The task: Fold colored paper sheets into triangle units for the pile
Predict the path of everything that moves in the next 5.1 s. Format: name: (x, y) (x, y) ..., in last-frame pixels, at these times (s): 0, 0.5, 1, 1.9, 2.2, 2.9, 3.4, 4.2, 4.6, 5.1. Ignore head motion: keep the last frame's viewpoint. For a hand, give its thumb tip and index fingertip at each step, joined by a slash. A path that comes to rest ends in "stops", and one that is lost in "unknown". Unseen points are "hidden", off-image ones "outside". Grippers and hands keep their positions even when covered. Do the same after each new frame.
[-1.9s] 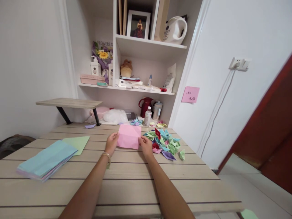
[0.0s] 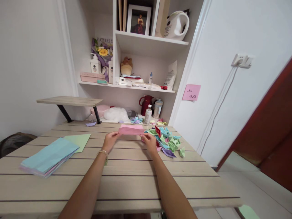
pink paper sheet: (131, 130) (131, 130) (131, 130) (127, 131) (125, 132) (129, 133) (130, 134) (129, 134) (128, 138) (126, 135)
left hand: (122, 135)/(122, 134) (122, 135)/(122, 134) (122, 135)/(119, 132) (125, 136)/(124, 134) (126, 137)/(125, 135) (131, 140)/(132, 137) (133, 142)/(133, 139) (131, 144)/(135, 144) (132, 144)/(132, 143) (124, 135)/(125, 135)
right hand: (142, 136)/(141, 136) (141, 136)/(142, 137) (141, 136)/(144, 136) (138, 137)/(137, 134) (136, 142)/(135, 134) (139, 136)/(140, 137) (139, 135)/(142, 133) (138, 137)/(139, 134) (136, 138)/(138, 133) (135, 140)/(140, 130)

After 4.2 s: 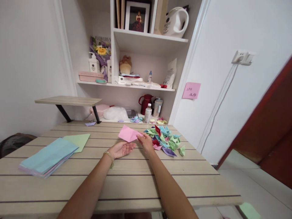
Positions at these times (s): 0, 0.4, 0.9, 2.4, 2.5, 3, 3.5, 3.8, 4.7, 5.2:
left hand: (131, 143)/(134, 144) (132, 143)/(131, 142) (123, 135)/(124, 134) (130, 140)/(129, 135) (130, 140)/(130, 135) (131, 141)/(132, 137) (132, 142)/(132, 137) (132, 142)/(132, 137) (127, 136)/(127, 138) (130, 137)/(130, 141)
right hand: (138, 136)/(139, 133) (136, 138)/(138, 132) (134, 140)/(140, 129) (137, 141)/(135, 139) (137, 140)/(135, 138) (137, 138)/(139, 138) (136, 138)/(139, 134) (137, 138)/(138, 135) (135, 138)/(133, 140) (133, 138)/(134, 143)

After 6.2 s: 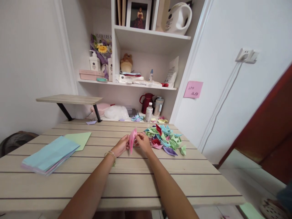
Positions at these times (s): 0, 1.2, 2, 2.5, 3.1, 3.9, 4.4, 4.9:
pink paper sheet: (132, 139) (134, 140) (132, 145) (132, 138) (134, 136) (135, 138) (135, 139) (136, 145)
right hand: (135, 136)/(133, 137) (136, 139)/(134, 140) (138, 144)/(132, 139) (136, 142)/(134, 137) (138, 140)/(137, 135) (138, 137)/(141, 139) (139, 136)/(142, 136) (139, 139)/(135, 139)

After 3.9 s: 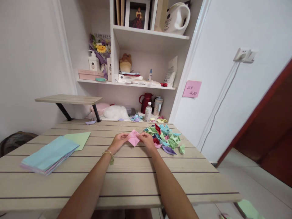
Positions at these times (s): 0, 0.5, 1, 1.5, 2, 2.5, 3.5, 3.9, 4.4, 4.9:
pink paper sheet: (134, 137) (134, 138) (135, 144) (133, 137) (131, 133) (130, 135) stops
right hand: (137, 136)/(140, 138) (138, 136)/(141, 135) (138, 138)/(134, 139) (140, 133)/(138, 131) (136, 137)/(136, 138) (137, 137)/(135, 137) (135, 138)/(136, 138) (136, 137)/(138, 135) (136, 137)/(134, 135) (137, 136)/(134, 138)

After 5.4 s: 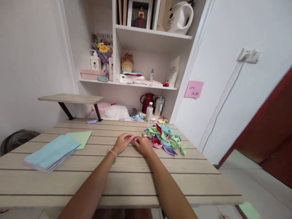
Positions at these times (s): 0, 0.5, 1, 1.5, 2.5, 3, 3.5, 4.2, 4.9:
left hand: (133, 138)/(134, 137) (134, 139)/(134, 135) (129, 140)/(131, 139) (133, 137)/(133, 134) (129, 134)/(131, 132) (131, 138)/(131, 133) stops
right hand: (135, 141)/(133, 139) (134, 139)/(132, 137) (132, 143)/(128, 137) (135, 137)/(134, 133) (138, 135)/(136, 133) (135, 139)/(135, 136) (133, 142)/(133, 137) (136, 139)/(135, 134) (137, 136)/(138, 133)

